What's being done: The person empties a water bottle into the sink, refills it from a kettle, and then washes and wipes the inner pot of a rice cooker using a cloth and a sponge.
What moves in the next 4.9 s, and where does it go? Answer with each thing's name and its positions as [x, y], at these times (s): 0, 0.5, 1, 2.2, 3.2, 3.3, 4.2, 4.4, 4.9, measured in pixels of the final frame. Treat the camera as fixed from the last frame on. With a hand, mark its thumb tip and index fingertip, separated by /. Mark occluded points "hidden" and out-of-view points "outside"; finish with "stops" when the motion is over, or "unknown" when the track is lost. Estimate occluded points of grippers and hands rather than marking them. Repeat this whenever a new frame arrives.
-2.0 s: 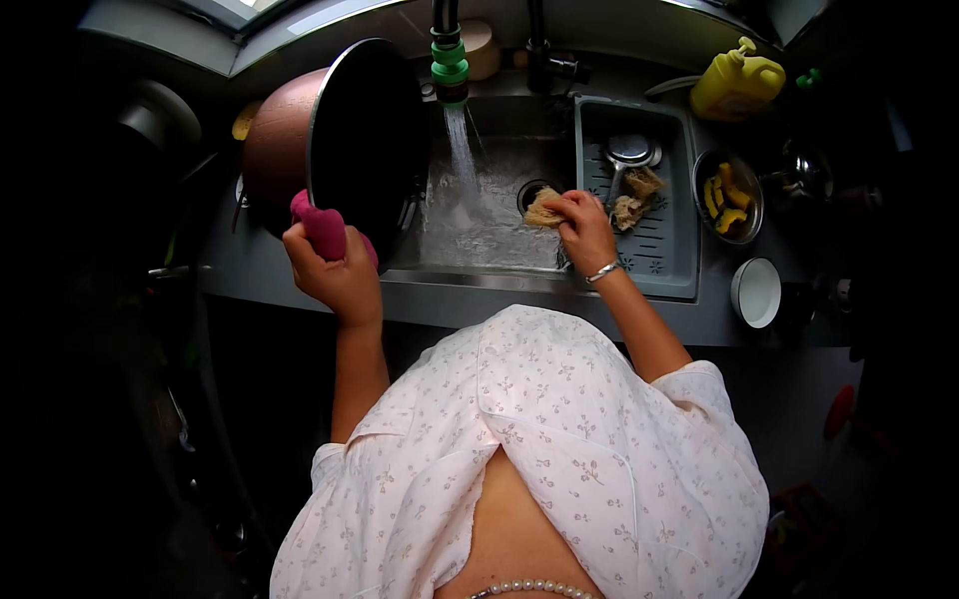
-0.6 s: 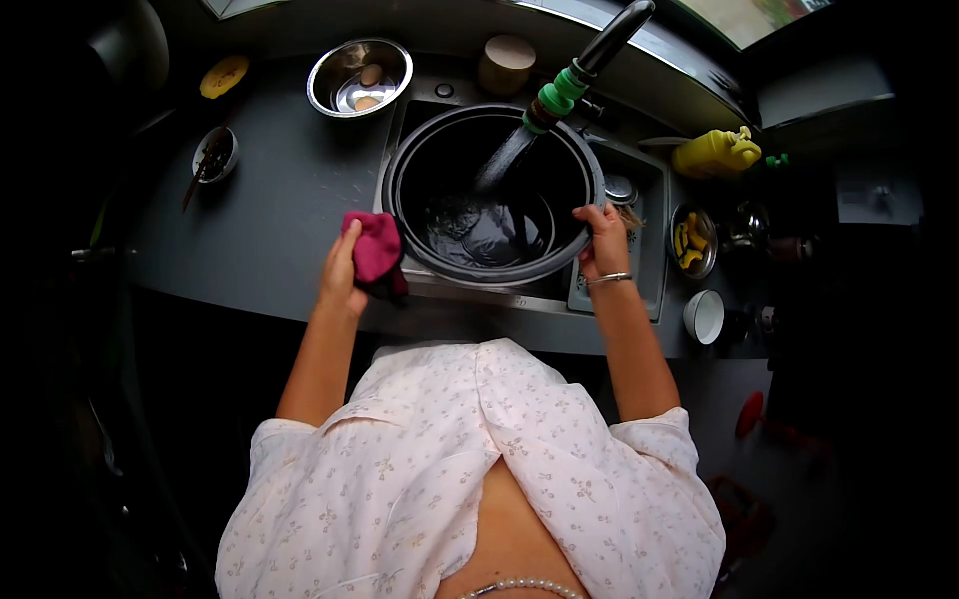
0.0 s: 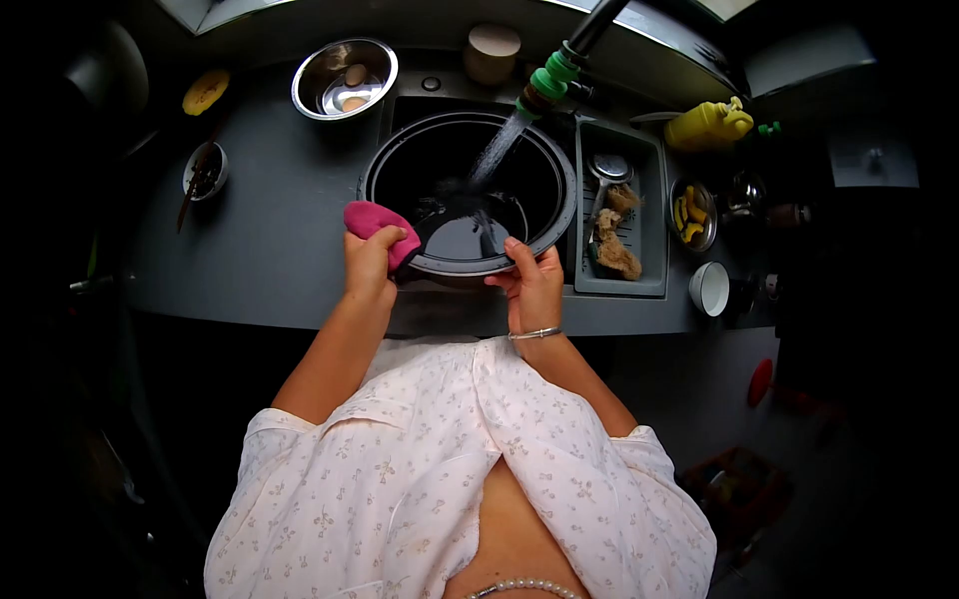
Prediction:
copper and black rice cooker inner pot: [466, 195] [461, 176] [470, 194] [476, 147] [304, 335] [273, 387] [244, 569] [218, 564] [219, 569]
magenta cloth with dark backing: [382, 231] [363, 183] [378, 177] [440, 212] [260, 397] [252, 440] outside outside outside
black faucet handle: [580, 90] [580, 90] [586, 92] [659, 122] hidden hidden hidden hidden hidden
left hand: [403, 223]/[384, 217] [385, 188]/[368, 163] [396, 189]/[380, 162] [445, 226]/[452, 215] [275, 397]/[244, 386] [264, 444]/[234, 428] outside [251, 598]/outside outside
right hand: [513, 240]/[518, 239] [614, 165]/[603, 161] [568, 107]/[596, 93] unknown

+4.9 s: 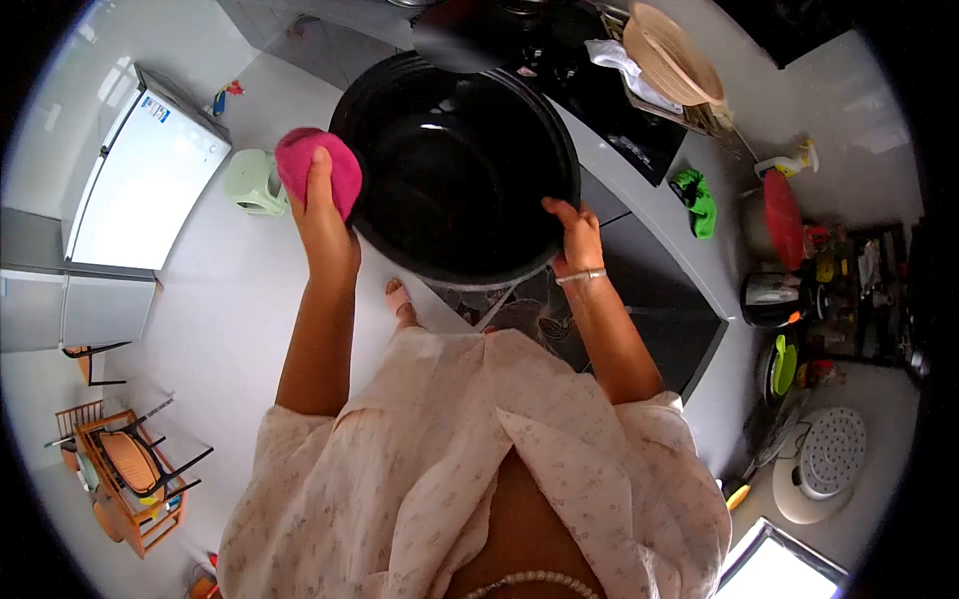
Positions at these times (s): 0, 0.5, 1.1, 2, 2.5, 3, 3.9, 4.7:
copper and black rice cooker inner pot: [456, 171] [270, 65] [206, 80] [209, 9] outside outside outside outside
magenta cloth with dark backing: [319, 169] [250, 131] [194, 91] [154, 63] [166, 26] outside outside outside
light pink towel: outside outside outside outside outside outside outside [315, 64]
left hand: [313, 153]/[312, 141] [285, 146]/[246, 110] [172, 68]/[190, 61] [162, 50]/[162, 52] [174, 20]/[174, 18] outside outside outside
right hand: [549, 202]/[548, 197] [362, 91]/[365, 86] [267, 51]/[270, 65] outside outside outside outside [291, 45]/[307, 25]

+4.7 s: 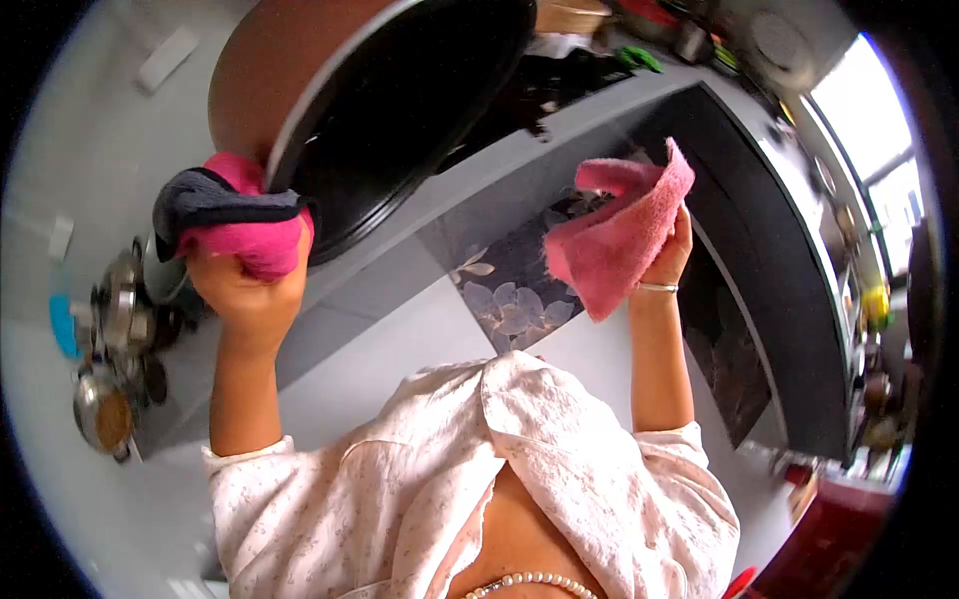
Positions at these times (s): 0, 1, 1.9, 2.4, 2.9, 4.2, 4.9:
copper and black rice cooker inner pot: [367, 105] [739, 186] [748, 200] [731, 187] [742, 192] [694, 202] [699, 201]
magenta cloth with dark backing: [237, 217] [680, 139] [665, 154] [639, 133] [644, 147] [624, 123] [633, 132]
light pink towel: [619, 228] [789, 179] [729, 167] [725, 207] [680, 138] [776, 170] [757, 185]
left hand: [295, 216]/[274, 209] [686, 172]/[692, 153] [675, 173]/[674, 138] [655, 161]/[652, 131] [661, 167]/[657, 126] [631, 147]/[634, 122] [641, 158]/[644, 127]
right hand: [681, 206]/[659, 184] [792, 163]/[804, 139] [763, 167]/[759, 158] [694, 193]/[718, 178] [679, 138]/[678, 118] [781, 199]/[790, 177] [752, 197]/[769, 167]

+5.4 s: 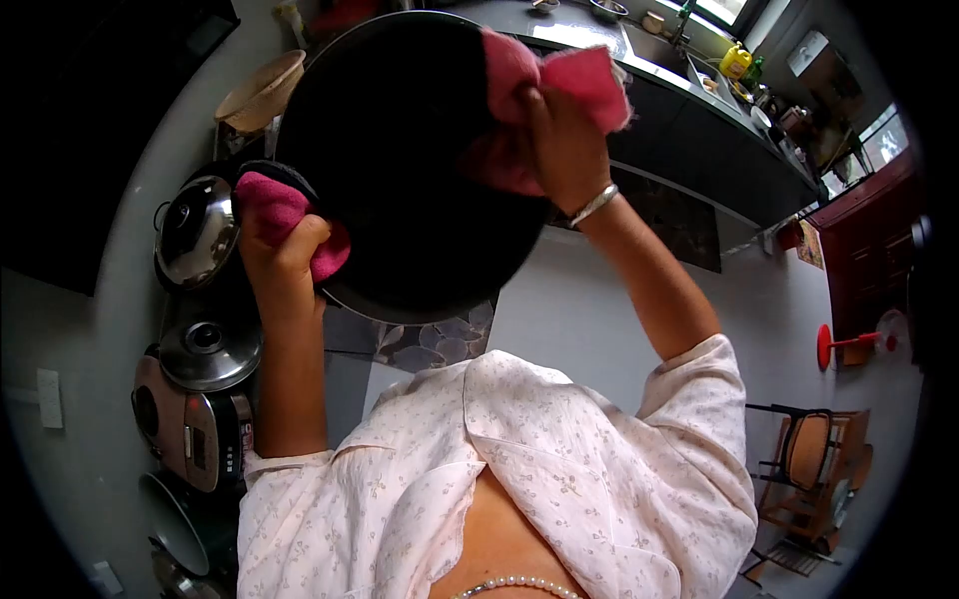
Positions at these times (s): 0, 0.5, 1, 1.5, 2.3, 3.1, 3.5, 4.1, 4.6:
copper and black rice cooker inner pot: [415, 168] [422, 188] [459, 243] [405, 170] [423, 171] [490, 204] [432, 201] [442, 208] [410, 214]
magenta cloth with dark backing: [291, 217] [327, 209] [354, 256] [277, 242] [313, 128] [375, 232] [320, 258] [341, 256] [318, 262]
light pink towel: [545, 108] [439, 282] [413, 141] [485, 242] [513, 125] [479, 133] [447, 181] [424, 239] [523, 199]
left hand: [319, 223]/[295, 200] [347, 220]/[333, 202] [375, 266]/[357, 218] [306, 245]/[274, 217] [342, 163]/[326, 112] [408, 250]/[395, 226] [344, 253]/[325, 236] [374, 265]/[356, 248] [340, 260]/[323, 250]
right hand: [525, 126]/[520, 96] [466, 257]/[452, 243] [423, 177]/[393, 148] [521, 198]/[522, 191] [513, 124]/[512, 72] [420, 177]/[414, 164] [465, 199]/[450, 181] [413, 262]/[421, 240] [527, 220]/[527, 198]

